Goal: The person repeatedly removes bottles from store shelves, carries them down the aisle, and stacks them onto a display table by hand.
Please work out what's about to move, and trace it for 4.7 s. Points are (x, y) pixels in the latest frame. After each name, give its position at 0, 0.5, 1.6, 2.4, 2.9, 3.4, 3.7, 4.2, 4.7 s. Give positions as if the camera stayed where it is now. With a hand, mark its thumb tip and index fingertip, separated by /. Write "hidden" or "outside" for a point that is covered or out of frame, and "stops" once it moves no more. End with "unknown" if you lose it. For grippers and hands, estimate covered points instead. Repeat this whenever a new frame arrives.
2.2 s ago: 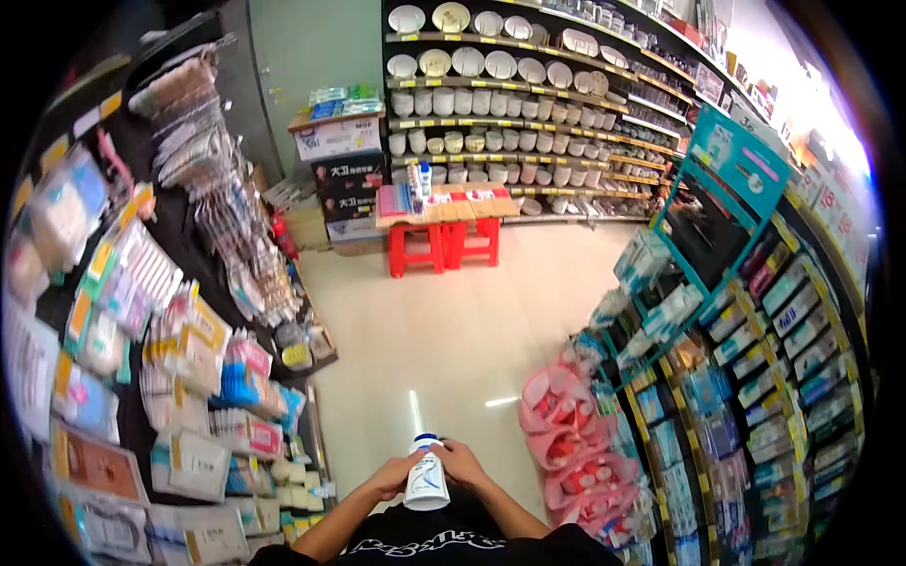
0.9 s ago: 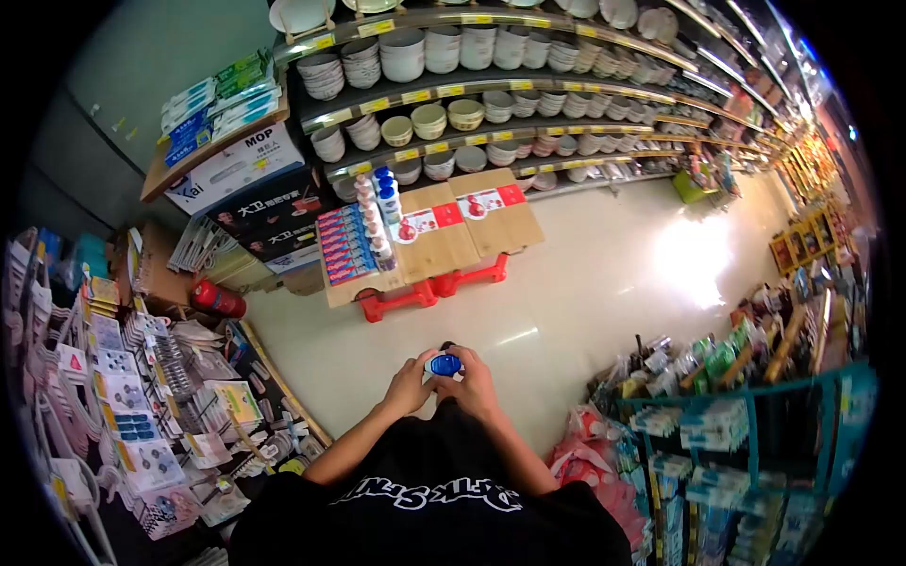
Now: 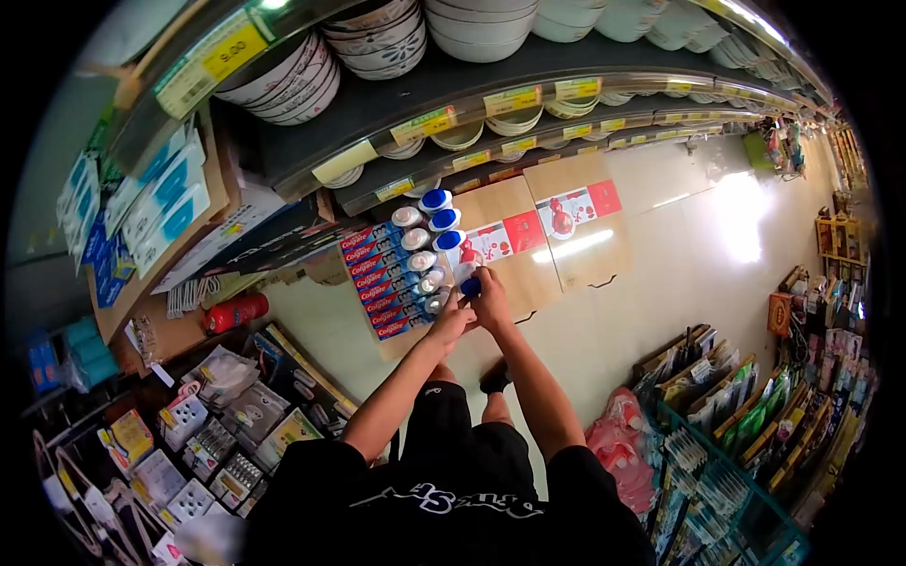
left hand: (475, 314)/(470, 286) (469, 285)/(469, 279) outside outside outside outside outside outside outside
right hand: (471, 295)/(474, 274) (451, 276)/(462, 248) outside outside outside outside outside outside outside

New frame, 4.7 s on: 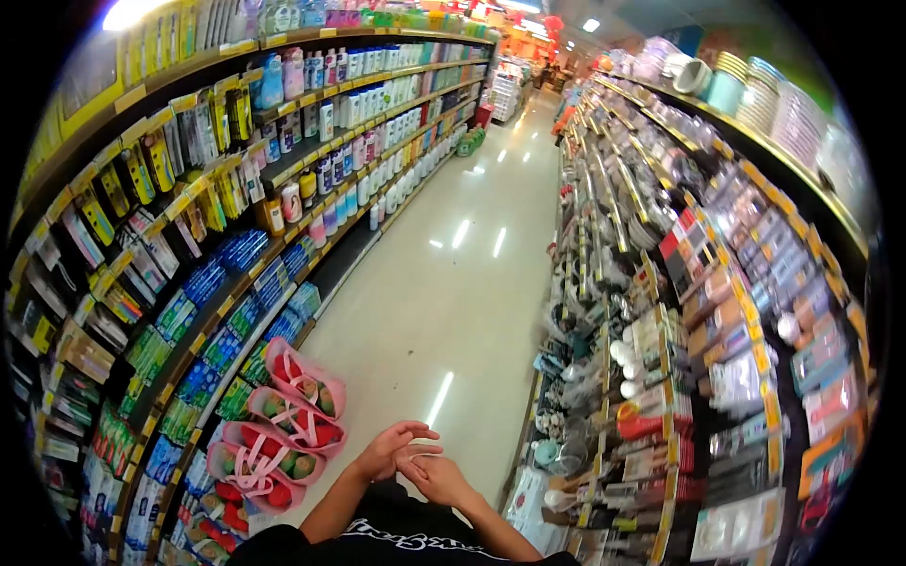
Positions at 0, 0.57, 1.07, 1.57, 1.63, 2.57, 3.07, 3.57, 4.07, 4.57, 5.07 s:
white body wash bottle with blue cap: hidden (353, 108) (353, 108) (353, 108) (353, 108) (355, 107) (374, 113) (410, 170) (422, 261) (399, 423) outside
left hand: (410, 437)/(428, 429) (417, 259)/(435, 261) (429, 181)/(439, 183) (398, 141)/(399, 142) (390, 138)/(388, 138) (360, 110)/(349, 105) (382, 111)/(369, 109) (418, 164)/(404, 173) (422, 244)/(418, 269) (398, 403)/(398, 433) outside
right hand: (405, 466)/(410, 476) (422, 283)/(433, 298) (435, 197)/(444, 206) (405, 145)/(415, 151) (402, 139)/(410, 146) (362, 102)/(358, 95) (381, 107)/(373, 105) (405, 151)/(400, 153) (409, 248)/(405, 254) (387, 412)/(379, 429) outside

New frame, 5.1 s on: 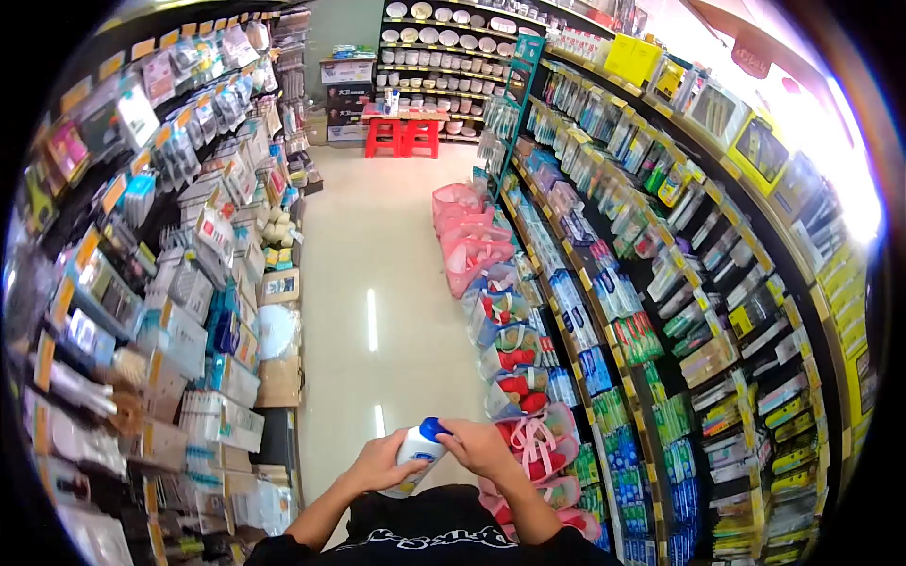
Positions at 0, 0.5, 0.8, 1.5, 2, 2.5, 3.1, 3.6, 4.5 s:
white body wash bottle with blue cap: (413, 456) (396, 288) (379, 210) (385, 139) (391, 109) (390, 96) (397, 86) (401, 85) (394, 99)
left hand: (426, 463)/(415, 436) (409, 276)/(403, 263) (389, 205)/(382, 200) (381, 137)/(382, 135) (389, 106)/(387, 106) (389, 94)/(387, 94) (395, 85)/(397, 83) (400, 85)/(399, 84) (394, 96)/(395, 99)
right hand: (440, 439)/(442, 425) (421, 262)/(420, 255) (401, 194)/(400, 192) (391, 134)/(394, 132) (397, 103)/(399, 103) (389, 91)/(392, 92) (396, 83)/(400, 81) (401, 83)/(403, 80) (393, 97)/(396, 96)

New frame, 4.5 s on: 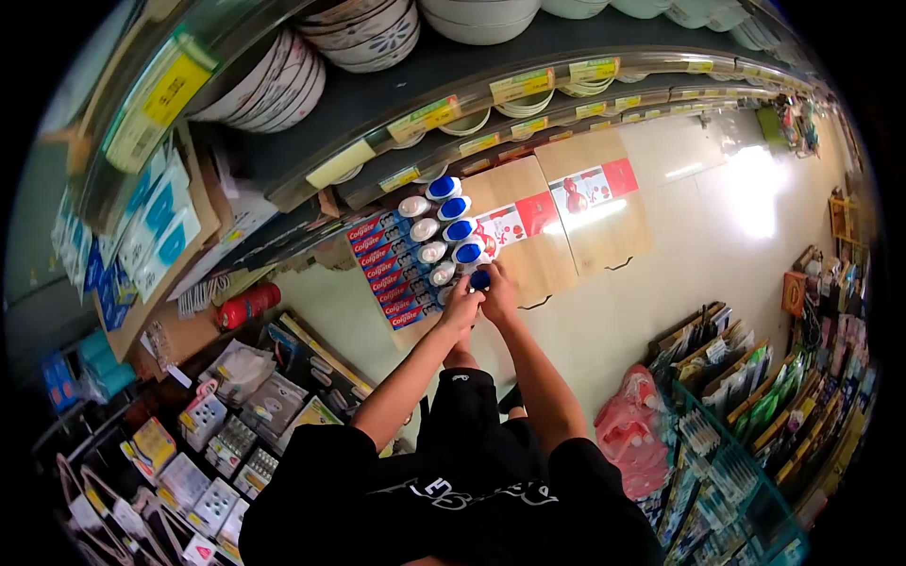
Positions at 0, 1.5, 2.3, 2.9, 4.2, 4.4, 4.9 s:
left hand: (482, 298)/(481, 277) (558, 559)/(561, 549) outside outside outside outside outside
right hand: (474, 290)/(480, 267) (524, 565)/outside outside outside outside outside outside

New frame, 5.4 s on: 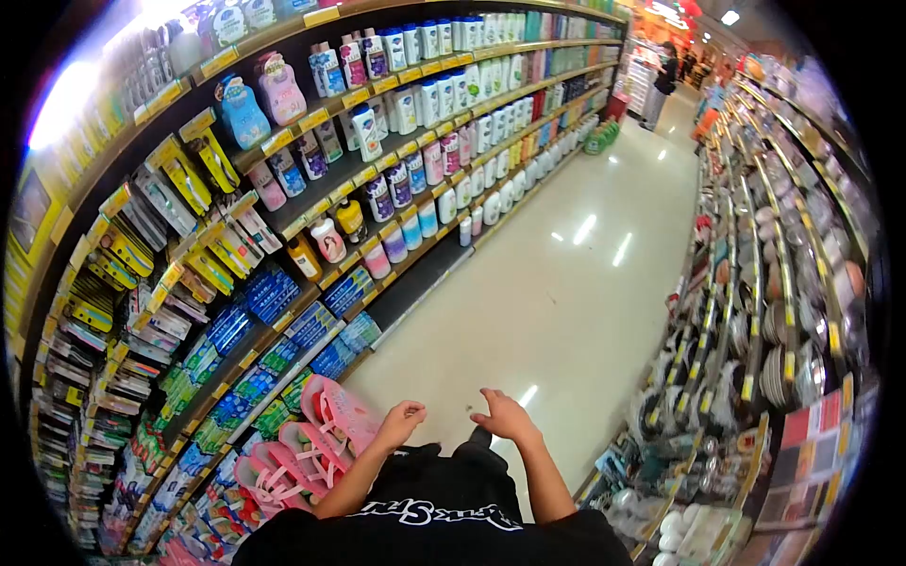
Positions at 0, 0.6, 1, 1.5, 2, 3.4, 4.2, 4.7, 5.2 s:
white lemon body wash bottle with blue cap: (405, 110) (405, 110) (405, 110) (405, 110) hidden (461, 223) (369, 523) outside outside
left hand: (425, 413)/(424, 410) (435, 273)/(433, 275) (435, 166)/(429, 162) (412, 107)/(398, 104) (406, 114)/(395, 112) (458, 220)/(434, 228) (347, 526)/(342, 537) outside outside
right hand: (474, 417)/(485, 390) (480, 261)/(485, 244) (457, 168)/(464, 158) (422, 107)/(422, 94) (417, 102)/(413, 94) (435, 203)/(415, 204) (324, 542)/(325, 556) outside outside

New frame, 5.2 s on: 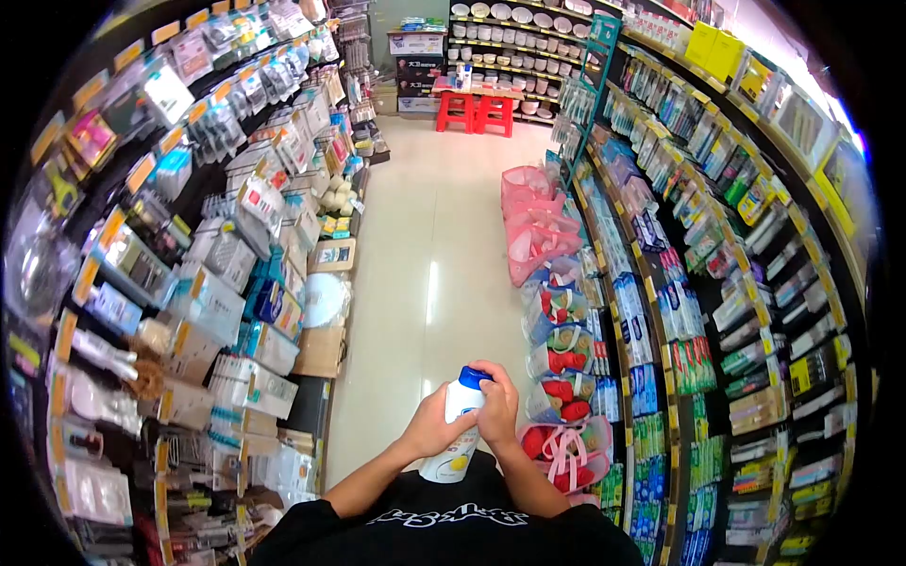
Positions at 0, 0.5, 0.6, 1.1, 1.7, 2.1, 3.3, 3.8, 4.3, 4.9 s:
white lemon body wash bottle with blue cap: (456, 426) (460, 194) (453, 174) (428, 98) (436, 61) (447, 53) (471, 46) (471, 59) stops
left hand: (477, 411)/(465, 392) (470, 200)/(462, 196) (464, 181)/(456, 178) (439, 106)/(436, 108) (441, 70)/(438, 72) (450, 59)/(449, 63) (468, 54)/(467, 54) (469, 66)/(467, 69) (470, 73)/(464, 79) (480, 72)/(479, 77)
right hand: (485, 382)/(472, 366) (473, 177)/(462, 175) (465, 162)/(456, 160) (441, 95)/(436, 95) (442, 61)/(438, 62) (454, 54)/(453, 56) (470, 51)/(473, 52) (470, 67)/(471, 65) (465, 72)/(468, 73) (478, 79)/(480, 82)

